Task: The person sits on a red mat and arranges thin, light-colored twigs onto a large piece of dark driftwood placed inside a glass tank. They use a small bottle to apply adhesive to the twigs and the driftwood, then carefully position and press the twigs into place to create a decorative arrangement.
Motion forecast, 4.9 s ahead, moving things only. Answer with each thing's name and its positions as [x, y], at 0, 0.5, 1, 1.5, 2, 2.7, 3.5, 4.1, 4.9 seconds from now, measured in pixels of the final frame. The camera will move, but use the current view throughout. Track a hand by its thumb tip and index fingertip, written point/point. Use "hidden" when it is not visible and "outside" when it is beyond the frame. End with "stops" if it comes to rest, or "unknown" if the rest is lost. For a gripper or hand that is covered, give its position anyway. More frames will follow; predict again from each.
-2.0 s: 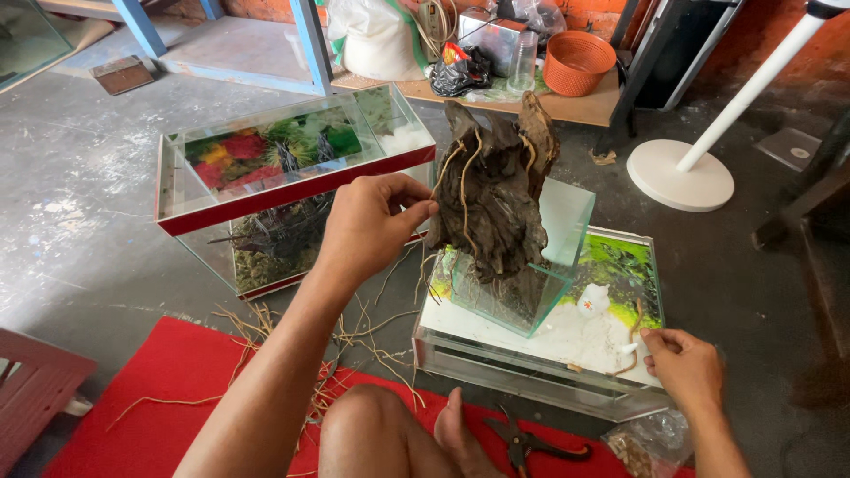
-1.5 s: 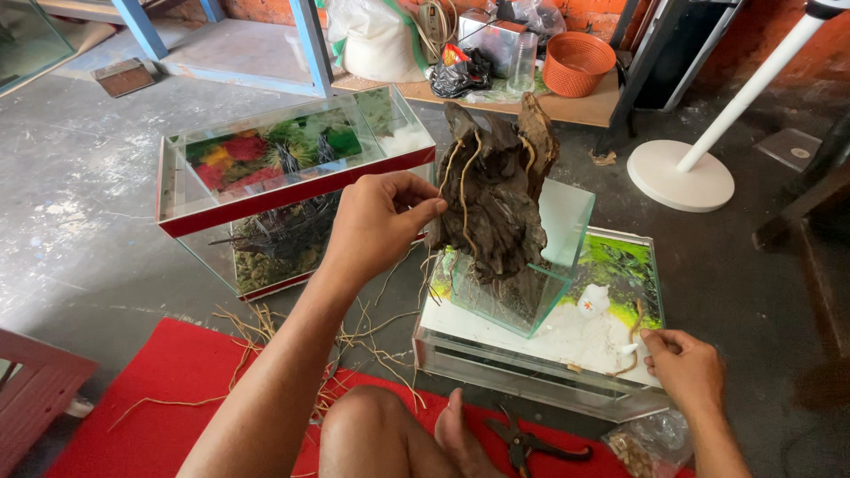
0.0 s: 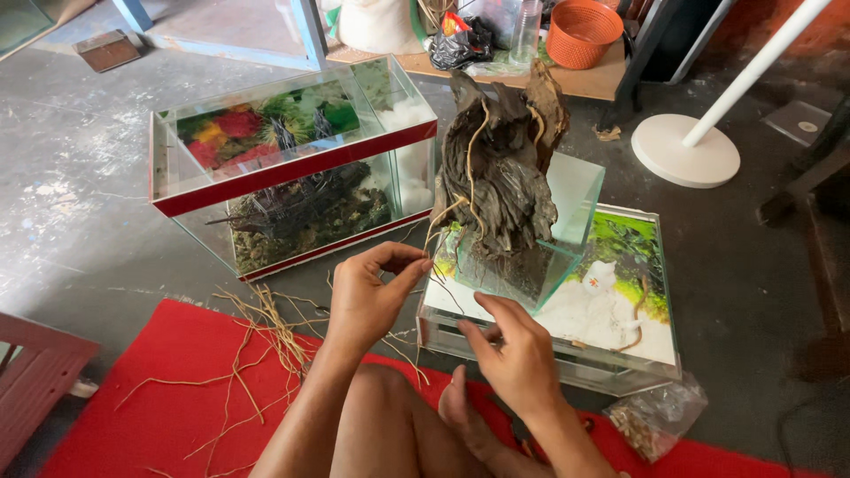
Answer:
thin branched pale twig: [428, 250] [436, 241] [427, 238] [428, 230] [429, 225] [459, 432] hidden hidden hidden
thicker curved tan twig: [637, 317] [637, 317] [637, 317] [637, 317] [637, 317] [637, 317] [656, 335] [645, 390] [428, 224]
small white glue bottle: [630, 325] [630, 325] [630, 325] [630, 325] [630, 325] [652, 329] [630, 324] stops
left hand: [429, 270]/[428, 269] [432, 250]/[435, 248] [440, 214]/[442, 208] [447, 202]/[446, 195] [451, 198]/[450, 191] [457, 367]/[457, 362] [252, 398]/[276, 385] [423, 349]/[389, 323] [438, 239]/[434, 236]
right hand: [466, 332]/[477, 304] [461, 304]/[460, 299] [457, 306]/[455, 302] [454, 310]/[451, 304] [462, 330]/[461, 322] [646, 341]/[661, 340] [659, 362]/[661, 371] [644, 370]/[653, 363] [514, 415]/[503, 403]

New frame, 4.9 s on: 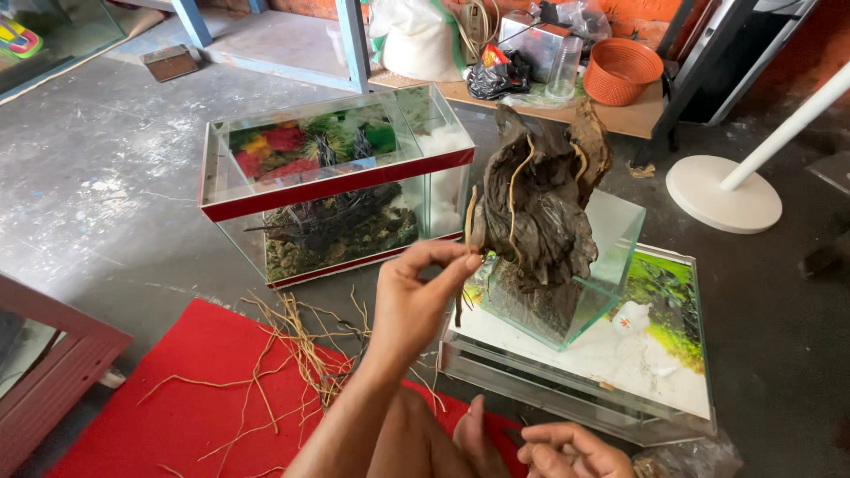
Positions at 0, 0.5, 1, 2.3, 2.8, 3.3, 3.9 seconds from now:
thicker curved tan twig: [467, 252] [487, 182] [471, 354] [477, 200] [493, 192] [497, 191] [500, 191]
left hand: [478, 268]/[474, 265] [496, 194]/[493, 185] [467, 352]/[461, 354] [484, 220]/[479, 221] [497, 216]/[492, 217] [502, 212]/[496, 212] [508, 210]/[499, 210]
right hand: [537, 455]/[525, 440] [460, 401]/[483, 386] [544, 477]/[549, 418] unknown

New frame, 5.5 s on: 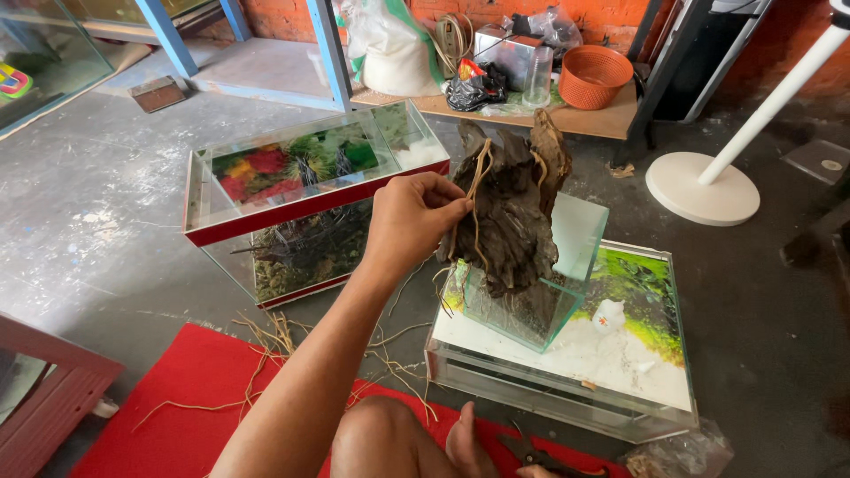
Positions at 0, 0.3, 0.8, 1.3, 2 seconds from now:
right hand: [472, 418]/[430, 430] [470, 411]/[477, 436] [472, 412]/[465, 449] [470, 416]/[459, 435] [466, 414]/[467, 438]

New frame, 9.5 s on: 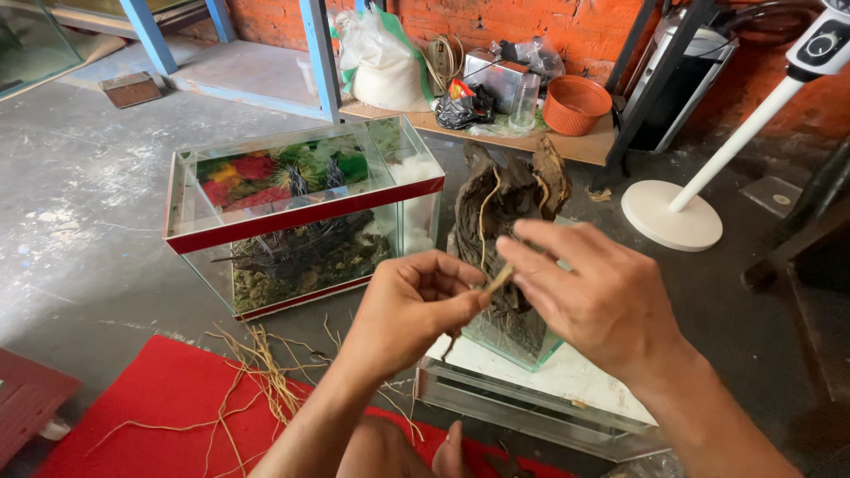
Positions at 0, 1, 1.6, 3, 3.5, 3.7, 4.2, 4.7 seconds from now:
thicker curved tan twig: [485, 293] [505, 365] [548, 372] [461, 296] [448, 253] [441, 235] [446, 235] [452, 245]
left hand: [490, 306]/[484, 293] [491, 375]/[493, 388] [508, 419]/[507, 423] [464, 317]/[459, 314] [452, 253]/[448, 253] [447, 234]/[439, 239] [448, 225]/[442, 231] [453, 236]/[447, 238]
right hand: [522, 274]/[501, 249] [535, 356]/[542, 340] [581, 347]/[574, 308] [467, 361]/[472, 343] [450, 331]/[459, 306] [470, 360]/[475, 348] [496, 414]/[497, 405] [500, 430]/[502, 422]

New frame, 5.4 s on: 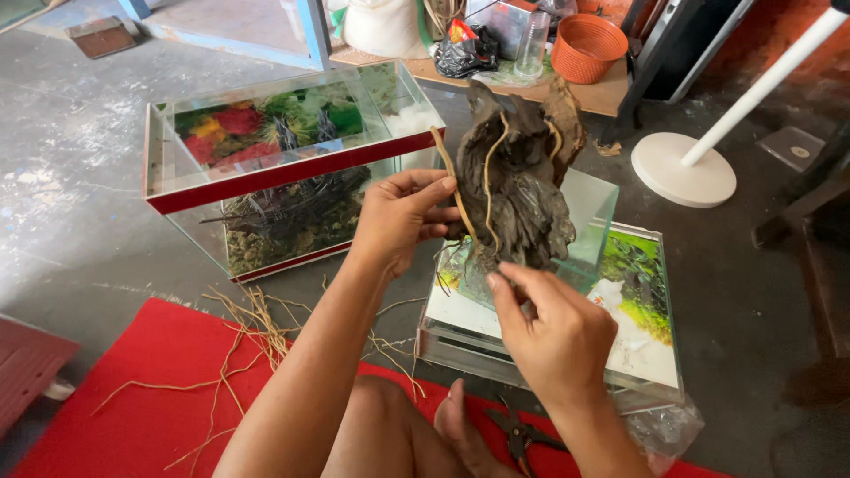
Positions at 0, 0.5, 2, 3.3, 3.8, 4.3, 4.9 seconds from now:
thicker curved tan twig: [458, 199] [461, 197] [456, 192] [460, 199] [451, 190] [491, 202] [555, 211]
left hand: [454, 189]/[452, 188] [462, 186]/[457, 184] [462, 154]/[459, 165] [461, 155]/[463, 159] [465, 152]/[465, 149] [507, 156]/[515, 147] [567, 168]/[568, 158]
right hand: [496, 283]/[505, 274] [475, 257]/[480, 251] [496, 453]/[500, 449] unknown

